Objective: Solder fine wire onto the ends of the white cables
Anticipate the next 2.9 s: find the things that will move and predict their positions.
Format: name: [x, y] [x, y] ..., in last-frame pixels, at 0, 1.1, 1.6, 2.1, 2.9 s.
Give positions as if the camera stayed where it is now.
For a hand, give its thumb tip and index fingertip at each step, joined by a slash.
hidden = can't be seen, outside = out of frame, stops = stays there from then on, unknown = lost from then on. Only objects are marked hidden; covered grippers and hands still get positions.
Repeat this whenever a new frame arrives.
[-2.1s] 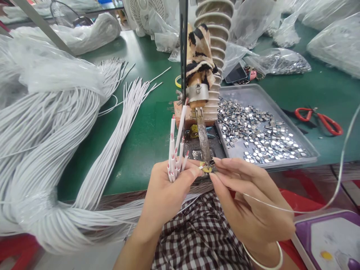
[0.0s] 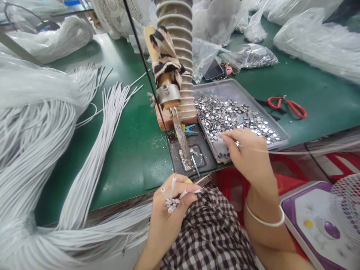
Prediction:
bunch of white cables: [172, 201] [176, 189] [168, 182] [165, 180] [159, 173]
thin solder wire: [256, 150] [272, 189] [267, 191] [264, 201] [257, 176]
left hand: [195, 192]/[201, 192] [187, 181]/[192, 196] [181, 173]/[187, 189] [182, 174]/[183, 192] [181, 174]/[187, 183]
right hand: [222, 141]/[218, 146] [202, 170]/[198, 174] [209, 176]/[202, 173] [207, 179]/[199, 174] [204, 174]/[199, 173]

